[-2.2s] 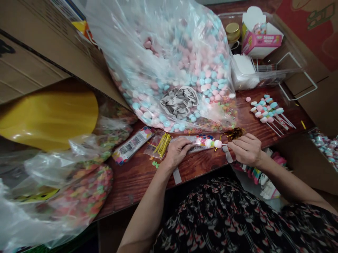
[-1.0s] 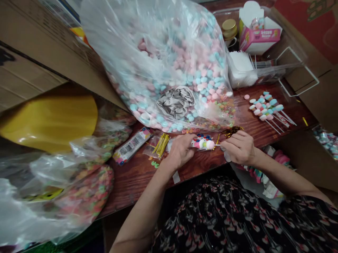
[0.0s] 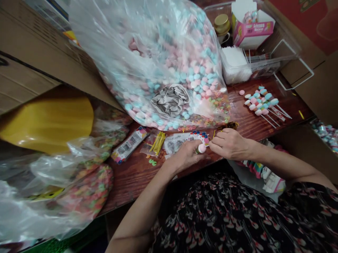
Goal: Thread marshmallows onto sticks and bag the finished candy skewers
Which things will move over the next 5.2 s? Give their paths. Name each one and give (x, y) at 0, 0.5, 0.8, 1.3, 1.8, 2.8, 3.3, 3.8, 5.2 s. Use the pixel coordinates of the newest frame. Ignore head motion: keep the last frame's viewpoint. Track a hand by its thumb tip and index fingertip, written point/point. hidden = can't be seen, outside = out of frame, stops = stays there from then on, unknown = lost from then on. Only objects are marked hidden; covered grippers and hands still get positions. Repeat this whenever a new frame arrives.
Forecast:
pastel marshmallow skewer: (200, 148) (195, 145) (195, 144) (191, 149) (190, 157) (180, 180) (178, 168) (177, 158) (181, 157)
clear printed candy wrapper: (196, 150) (189, 148) (191, 146) (190, 150) (189, 159) (179, 183) (178, 171) (178, 160) (182, 159)
gold twist tie: hidden hidden hidden hidden hidden hidden (178, 133) (181, 127) (183, 132)
left hand: (206, 154)/(203, 152) (186, 154)/(190, 146) (181, 153)/(186, 148) (196, 152)/(193, 152) (193, 155)/(199, 144) (190, 165)/(189, 170) (192, 172)/(192, 178) (175, 145)/(176, 146) (179, 141)/(181, 143)
right hand: (212, 147)/(214, 148) (212, 141)/(211, 143) (210, 140)/(212, 143) (203, 143)/(202, 143) (205, 138)/(202, 144) (192, 164)/(185, 163) (195, 163)/(199, 168) (182, 132)/(184, 133) (193, 133)/(182, 130)

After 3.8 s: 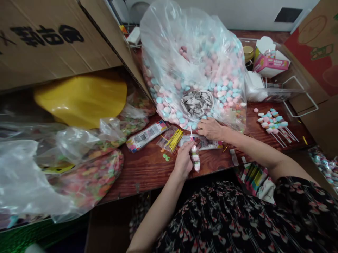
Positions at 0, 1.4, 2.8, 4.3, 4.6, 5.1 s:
pastel marshmallow skewer: (195, 156) (202, 154) (202, 153) (204, 141) (200, 147) (144, 212)
clear printed candy wrapper: (195, 158) (202, 157) (201, 155) (204, 141) (201, 148) (143, 216)
gold twist tie: (199, 128) (208, 132) (209, 141) hidden hidden (148, 207)
left hand: (196, 142)/(195, 144) (204, 139)/(202, 142) (205, 143)/(202, 150) (212, 146)/(213, 149) (206, 149)/(206, 137) (140, 218)/(147, 204)
right hand: (200, 133)/(200, 134) (217, 134)/(208, 130) (207, 145)/(210, 150) (212, 141)/(215, 146) (206, 147)/(206, 150) (176, 198)/(174, 196)

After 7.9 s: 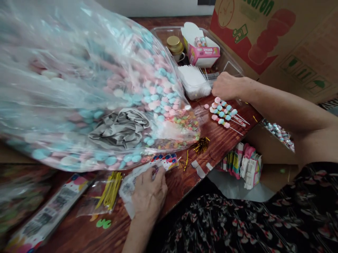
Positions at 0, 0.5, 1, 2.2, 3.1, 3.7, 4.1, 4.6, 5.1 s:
pink and white marshmallow skewer: (221, 103) (220, 103) (220, 103) (189, 157) (177, 167) (174, 175) (176, 177) (180, 179) (175, 178)
clear printed candy wrapper: (148, 172) (148, 172) (148, 172) (158, 171) (157, 172) (158, 177) (159, 179) (169, 185) (168, 180)
left hand: (160, 177)/(163, 168) (160, 174)/(161, 170) (156, 176)/(159, 175) (158, 176)/(155, 179) (160, 180)/(158, 179) (169, 181)/(167, 168) (171, 186)/(170, 172) (179, 187)/(180, 177) (170, 183)/(171, 164)

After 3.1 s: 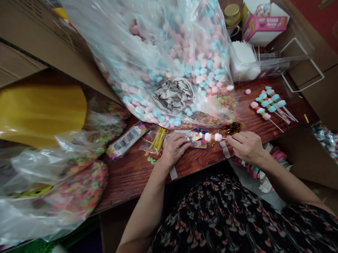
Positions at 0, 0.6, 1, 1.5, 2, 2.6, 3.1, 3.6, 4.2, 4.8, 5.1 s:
pink and white marshmallow skewer: (208, 137) (206, 142) (209, 142) (212, 145) (206, 144) (206, 142) (204, 142) (204, 142) (202, 148) (203, 149) (201, 145)
clear printed candy wrapper: (189, 137) (189, 141) (192, 142) (197, 150) (197, 146) (201, 145) (190, 144) (192, 145) (192, 149) (195, 151) (193, 147)
left hand: (191, 144)/(189, 143) (197, 147)/(198, 137) (201, 150)/(201, 140) (206, 154)/(208, 147) (199, 149)/(203, 133) (200, 146)/(207, 127) (190, 145)/(192, 141) (188, 147)/(192, 146) (197, 151)/(196, 151) (206, 156)/(204, 151) (203, 151)/(203, 142)
right hand: (232, 141)/(227, 139) (230, 142)/(225, 142) (234, 145)/(230, 146) (233, 138)/(229, 139) (228, 145)/(228, 146) (223, 142)/(219, 142) (228, 139)/(221, 139) (226, 140)/(222, 140) (227, 151)/(221, 149) (224, 148)/(221, 147) (223, 138)/(223, 141)

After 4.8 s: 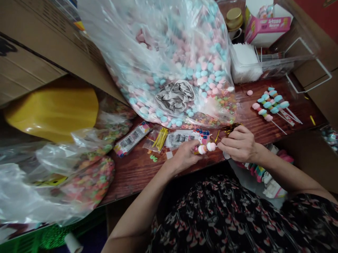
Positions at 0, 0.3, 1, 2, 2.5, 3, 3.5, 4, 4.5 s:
pink and white marshmallow skewer: (202, 149) (201, 145) (196, 150) (190, 153) (189, 151) (190, 146) (190, 148) (192, 140) (193, 144)
clear printed candy wrapper: (194, 150) (194, 147) (178, 151) (168, 146) (166, 144) (168, 143) (167, 143) (173, 135) (175, 137)
left hand: (206, 156)/(203, 152) (203, 152)/(203, 142) (174, 150)/(193, 155) (166, 137)/(179, 141) (168, 139)/(181, 146) (170, 136)/(182, 140) (173, 142)/(186, 145) (164, 137)/(183, 132) (178, 130)/(184, 139)
right hand: (221, 148)/(219, 147) (221, 139)/(222, 142) (217, 152)/(214, 152) (210, 164)/(205, 163) (207, 156)/(206, 162) (210, 155)/(205, 153) (206, 153)/(205, 158) (207, 151)/(204, 153) (206, 152)/(202, 153)

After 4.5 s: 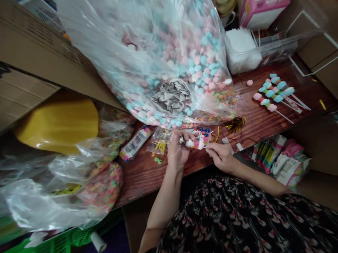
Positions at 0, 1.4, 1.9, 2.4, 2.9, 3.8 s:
pink and white marshmallow skewer: (193, 143) (182, 143) (184, 142) (184, 142) (184, 144) (197, 175)
clear printed candy wrapper: (174, 139) (171, 142) (174, 142) (172, 139) (174, 139) (197, 175)
left hand: (176, 132)/(183, 140) (158, 130)/(172, 139) (163, 131)/(175, 138) (175, 133)/(180, 137) (188, 136)/(187, 141) (206, 165)/(201, 179)
right hand: (208, 150)/(205, 152) (203, 150)/(194, 147) (205, 150)/(197, 148) (200, 149)/(197, 152) (197, 153)/(196, 156) (204, 157)/(196, 160)

